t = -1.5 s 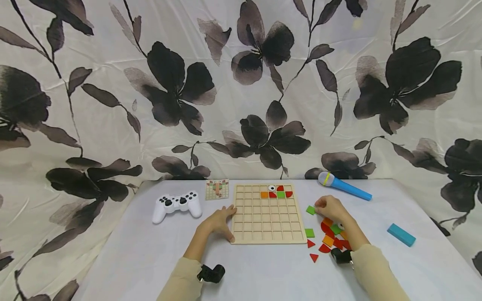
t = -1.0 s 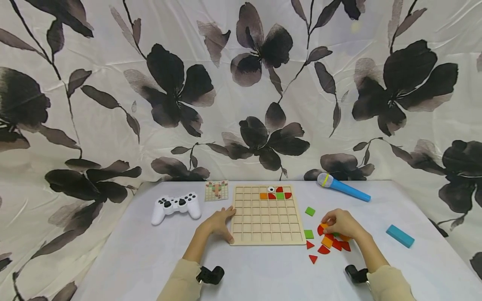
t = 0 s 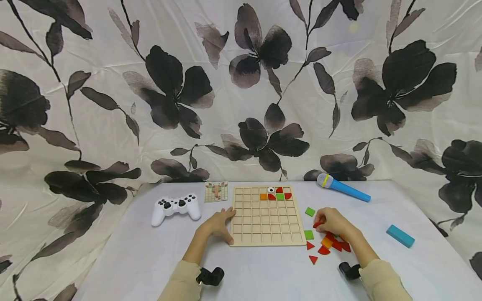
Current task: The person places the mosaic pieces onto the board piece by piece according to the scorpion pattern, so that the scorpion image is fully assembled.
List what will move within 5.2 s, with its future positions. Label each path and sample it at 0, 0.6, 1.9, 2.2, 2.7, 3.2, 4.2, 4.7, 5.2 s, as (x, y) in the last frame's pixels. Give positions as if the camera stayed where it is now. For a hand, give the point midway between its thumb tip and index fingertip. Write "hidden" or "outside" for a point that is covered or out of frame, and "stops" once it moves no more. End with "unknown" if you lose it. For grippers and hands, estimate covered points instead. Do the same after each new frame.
red quarter-circle tile: (316, 224) (294, 199) (256, 196) stops
green square tile: (310, 212) (310, 212) (310, 212) (310, 212) (310, 212) (310, 212) (307, 209) (276, 194) (251, 194)
right hand: (307, 225) (288, 197) (249, 192) (248, 193) (248, 194) (273, 191) (298, 209) (269, 191) (244, 190)

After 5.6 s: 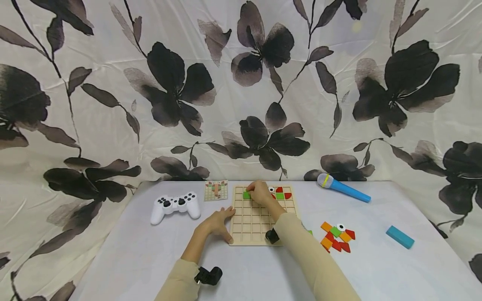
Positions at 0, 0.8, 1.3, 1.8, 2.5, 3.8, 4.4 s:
right hand: (240, 190) (240, 195) (259, 192) (297, 205) (319, 227) (318, 225) (331, 242)

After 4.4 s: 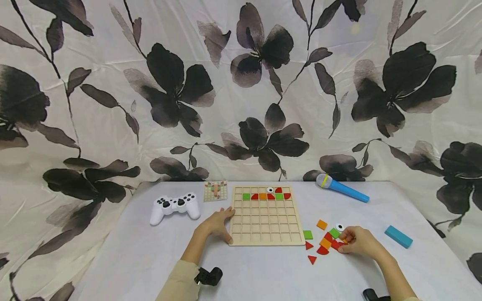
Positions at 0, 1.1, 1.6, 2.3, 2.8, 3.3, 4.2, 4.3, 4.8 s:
red quarter-circle tile: (335, 244) (332, 236) (331, 236) (311, 213) (275, 192) (246, 192) (239, 195) stops
green square tile: (335, 233) (329, 226) stops
red quarter-circle tile: (343, 247) (331, 244) (329, 248) stops
right hand: (330, 242) (326, 237) (319, 238) (303, 211) (268, 192) (241, 191) (232, 195) stops

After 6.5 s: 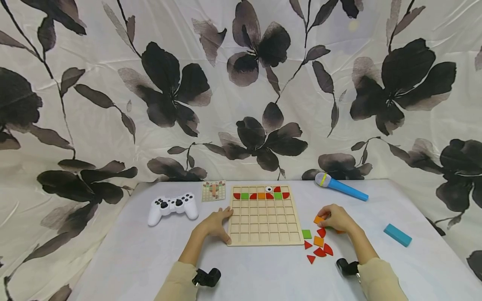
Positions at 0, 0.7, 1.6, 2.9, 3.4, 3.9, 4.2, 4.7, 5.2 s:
red quarter-circle tile: (322, 232) (322, 232) (322, 233) (261, 189) (246, 187) stops
right hand: (310, 220) (311, 216) (311, 233) (255, 185) (239, 183) (237, 185) (237, 186) (239, 190) (262, 193)

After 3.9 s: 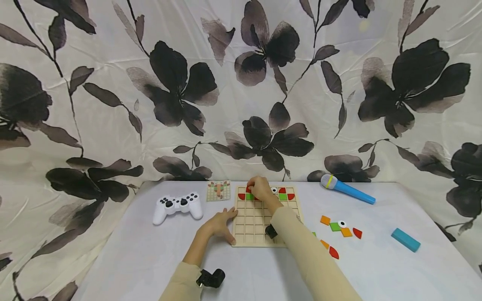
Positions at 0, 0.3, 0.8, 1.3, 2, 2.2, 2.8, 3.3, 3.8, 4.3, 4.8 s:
white eye tile: hidden hidden hidden hidden hidden (343, 223) (340, 224) (338, 223) (313, 202) (278, 192) (259, 189)
right hand: (241, 185) (241, 187) (244, 191) (267, 194) (322, 215) (326, 220) (328, 223) (329, 221) (306, 199) (271, 188) (252, 184)

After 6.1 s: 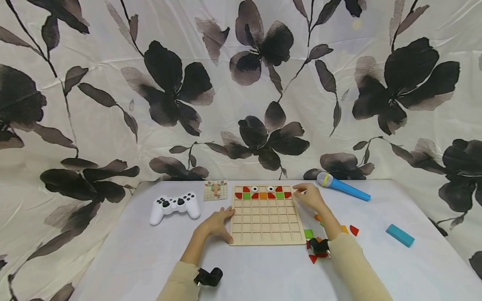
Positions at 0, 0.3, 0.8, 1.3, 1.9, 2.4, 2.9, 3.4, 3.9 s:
orange square tile: (318, 217) (318, 217) (320, 218) (318, 217) (300, 208) (266, 201) stops
right hand: (286, 190) (308, 205) (312, 219) (310, 219) (294, 205) (262, 197) (257, 200) (276, 203) (333, 222)

